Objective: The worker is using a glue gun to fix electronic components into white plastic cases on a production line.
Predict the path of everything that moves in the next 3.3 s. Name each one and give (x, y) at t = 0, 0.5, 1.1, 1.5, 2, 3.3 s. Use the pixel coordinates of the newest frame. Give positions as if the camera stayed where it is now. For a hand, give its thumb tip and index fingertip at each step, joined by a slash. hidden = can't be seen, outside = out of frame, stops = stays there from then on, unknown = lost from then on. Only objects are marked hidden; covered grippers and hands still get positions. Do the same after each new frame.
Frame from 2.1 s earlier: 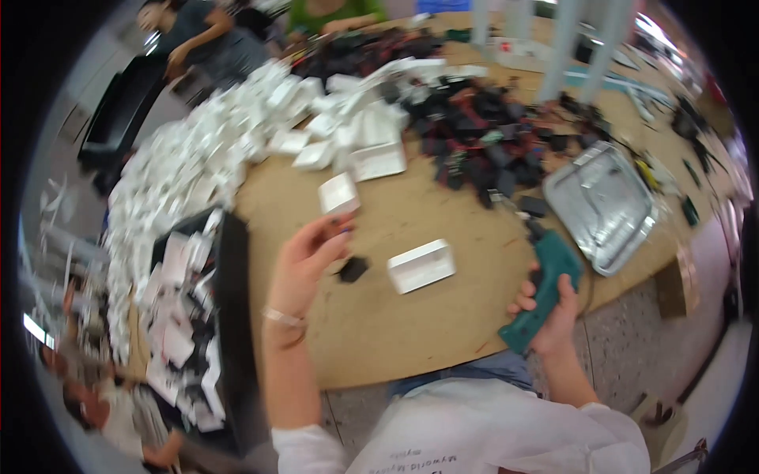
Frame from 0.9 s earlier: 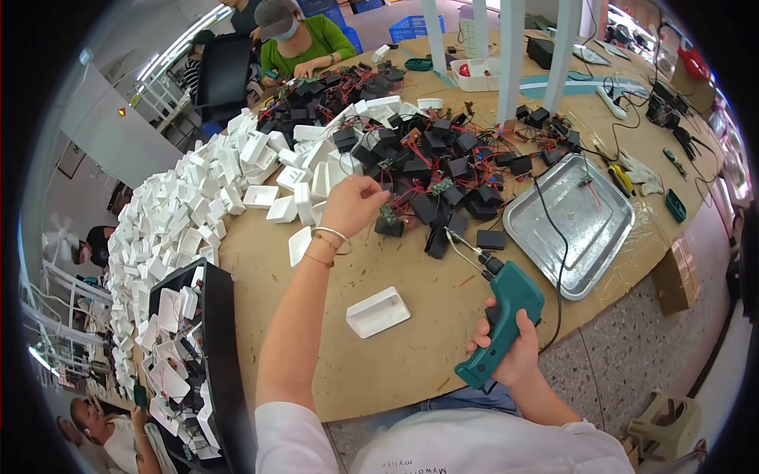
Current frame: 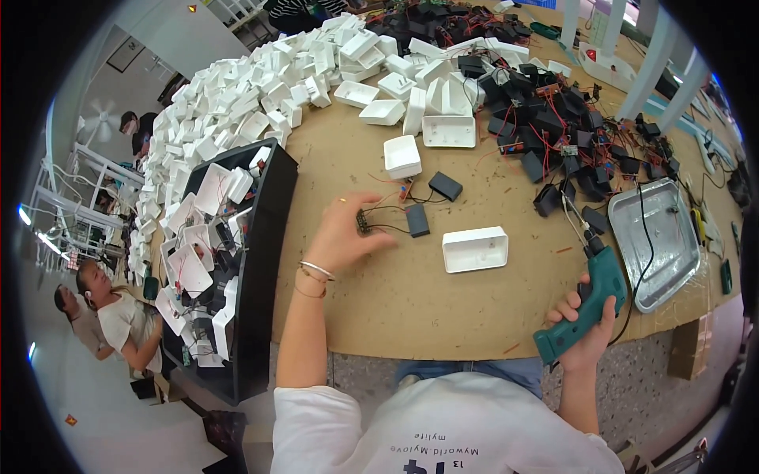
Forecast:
green soldering gun: (599, 294) (600, 290) (601, 290) (599, 293) (601, 302) (563, 329)
black module with wired green board: (416, 220) (366, 219) (387, 242) (389, 249) (391, 260) hidden
left hand: (384, 224)/(374, 200) (349, 241)/(337, 226) (352, 262)/(347, 252) (387, 268)/(382, 267) (471, 265)/(462, 264) unknown
right hand: (613, 296)/(586, 277) (614, 296)/(588, 274) (615, 297)/(587, 275) (614, 297)/(586, 276) (613, 315)/(583, 289) (542, 356)/(543, 326)

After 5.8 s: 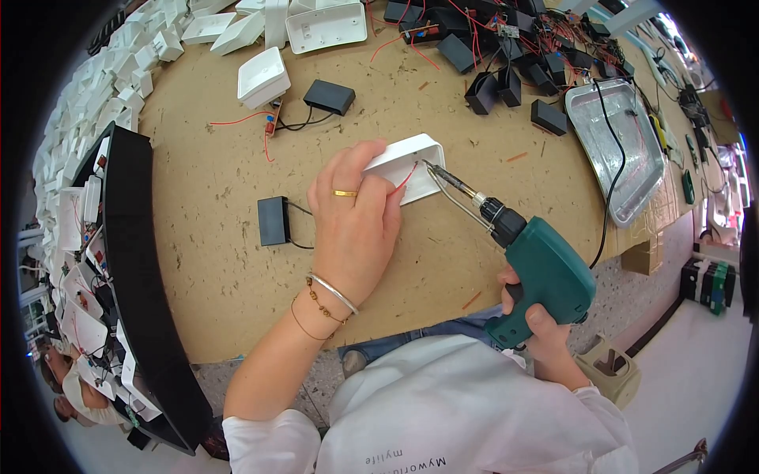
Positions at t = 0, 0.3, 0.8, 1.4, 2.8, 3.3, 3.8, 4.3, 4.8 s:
left hand: (392, 194)/(385, 194) (394, 196)/(386, 190) (405, 180)/(398, 176) (410, 176)/(406, 172) stops

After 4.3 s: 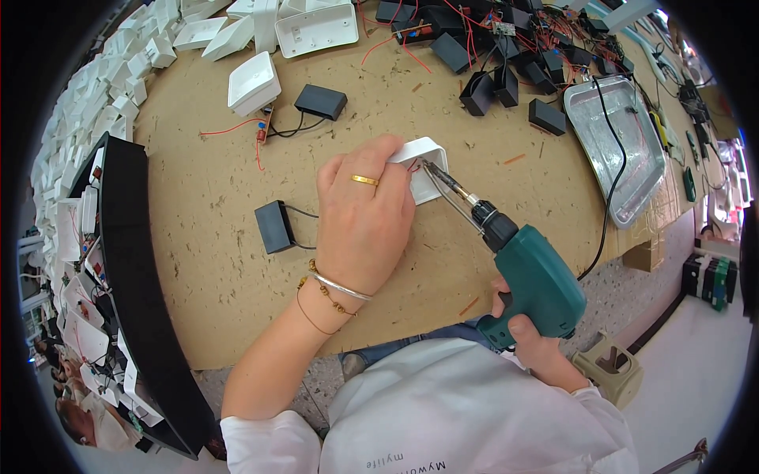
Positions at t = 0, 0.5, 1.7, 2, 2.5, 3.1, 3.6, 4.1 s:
green soldering gun: (535, 276) (541, 281) (571, 263) (572, 253) (562, 267) (565, 260) (564, 263) (558, 260)
white plastic case: (410, 173) (409, 172) (95, 175) (46, 260) hidden hidden hidden hidden
white plastic case: (254, 84) (254, 84) (254, 84) (254, 84) (258, 86) (404, 259) (391, 194) (391, 194)
black module with wired green board: (274, 228) (274, 227) (157, 273) hidden hidden hidden hidden hidden
left hand: (402, 182)/(401, 177) (401, 181)/(400, 176) (115, 206)/(83, 190) (51, 251)/(36, 272) (278, 65)/(236, 59) (367, 235)/(344, 214) (243, 177)/(210, 146) (278, 201)/(275, 148)
right hand: (510, 323)/(497, 284) (520, 329)/(503, 288) (566, 300)/(537, 259) (571, 287)/(539, 253) (560, 299)/(531, 260) (576, 295)/(533, 256) (569, 296)/(530, 260) (563, 283)/(524, 256)

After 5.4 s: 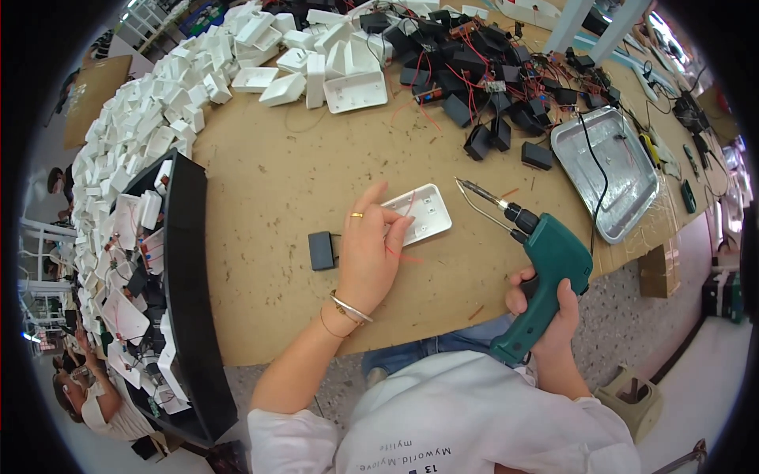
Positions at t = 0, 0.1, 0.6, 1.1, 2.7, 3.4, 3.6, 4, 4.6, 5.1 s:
green soldering gun: (554, 263) (556, 267) (563, 293) (567, 290) (537, 290) (539, 292) (538, 292) (539, 294) (543, 296) (544, 296)
white plastic case: (415, 214) (423, 223) (429, 226) (434, 218) stops
black module with wired orange board: (321, 250) (327, 247) (332, 248) (339, 248) (340, 249) (340, 249) stops
left hand: (406, 223)/(395, 224) (415, 236)/(406, 235) (424, 242)/(419, 236) (427, 236)/(424, 238) (432, 237)/(427, 238) unknown
right hand: (572, 278)/(525, 273) (576, 286)/(529, 277) (564, 329)/(529, 303) (569, 326)/(531, 300) (520, 325)/(514, 300) (521, 327)/(515, 303) (522, 326)/(514, 305) (520, 329)/(514, 303) (527, 330)/(518, 302) (527, 330)/(515, 305)

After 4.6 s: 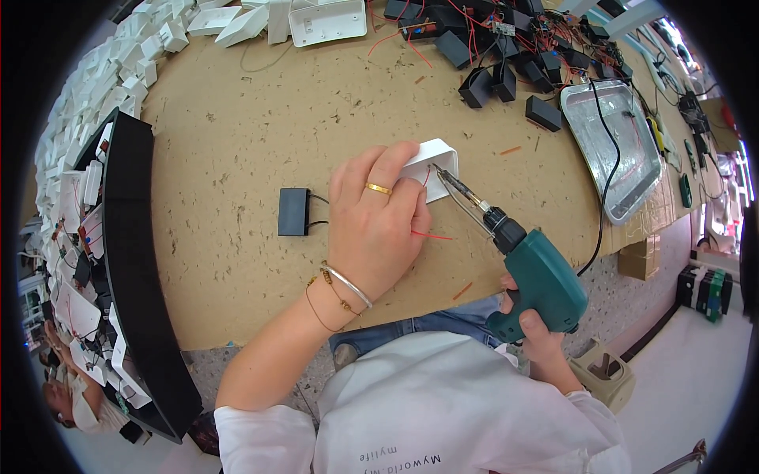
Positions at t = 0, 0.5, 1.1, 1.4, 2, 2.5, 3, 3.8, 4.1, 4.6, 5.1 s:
green soldering gun: (542, 276) (543, 277) (542, 278) (543, 273) (540, 270) (540, 268) (539, 269) (558, 283) (560, 282) (559, 273) (556, 259)
white plastic case: (419, 172) (415, 174) (424, 167) (424, 168) (426, 169) (426, 169) (426, 170) (427, 170) (426, 175) (357, 140) (51, 242)
left hand: (413, 197)/(408, 195) (409, 232)/(399, 218) (409, 176)/(409, 171) (412, 183)/(409, 178) stops
right hand: (523, 316)/(510, 279) (523, 316)/(507, 282) (522, 318)/(506, 283) (524, 316)/(507, 277) (521, 310)/(503, 275) (518, 307)/(504, 281) (515, 309)/(502, 280) (542, 324)/(516, 284) (546, 321)/(519, 284) (547, 308)/(526, 269) (547, 285)/(528, 251)

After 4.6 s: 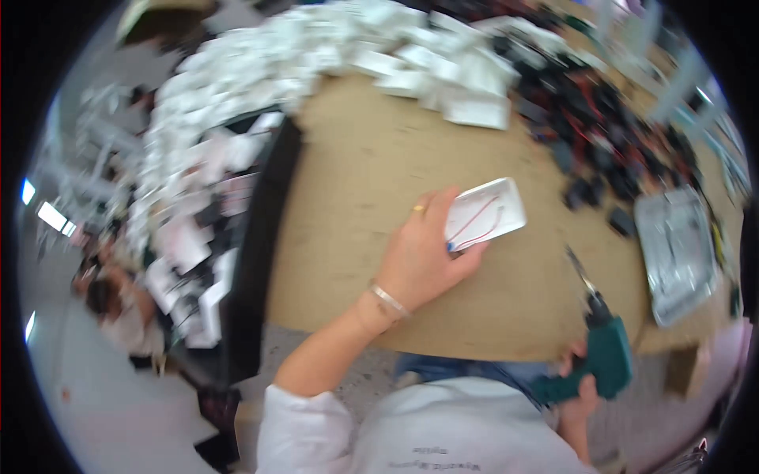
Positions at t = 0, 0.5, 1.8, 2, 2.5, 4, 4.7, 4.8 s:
green soldering gun: (604, 354) (604, 342) (621, 320) (622, 319) (617, 323) (624, 329) (598, 352) (596, 352)
white plastic case: (484, 213) (174, 176) hidden hidden hidden hidden hidden hidden
white plastic case: (402, 83) (402, 83) (525, 240) (509, 219) (509, 219) (538, 234) stops
black module with wired orange board: (565, 158) (565, 158) (565, 158) (565, 158) (563, 153) (423, 265) stops
left hand: (472, 241)/(454, 187) (185, 165)/(144, 176) (508, 263)/(529, 222) (486, 131)/(517, 120) (511, 142)/(532, 142) (517, 264)/(511, 255) stops
right hand: (587, 381)/(578, 348) (591, 361)/(584, 332) (633, 342)/(598, 323) (634, 340)/(599, 323) (629, 337)/(592, 324) (636, 357)/(600, 336) (579, 380)/(574, 345) (576, 380)/(574, 344)

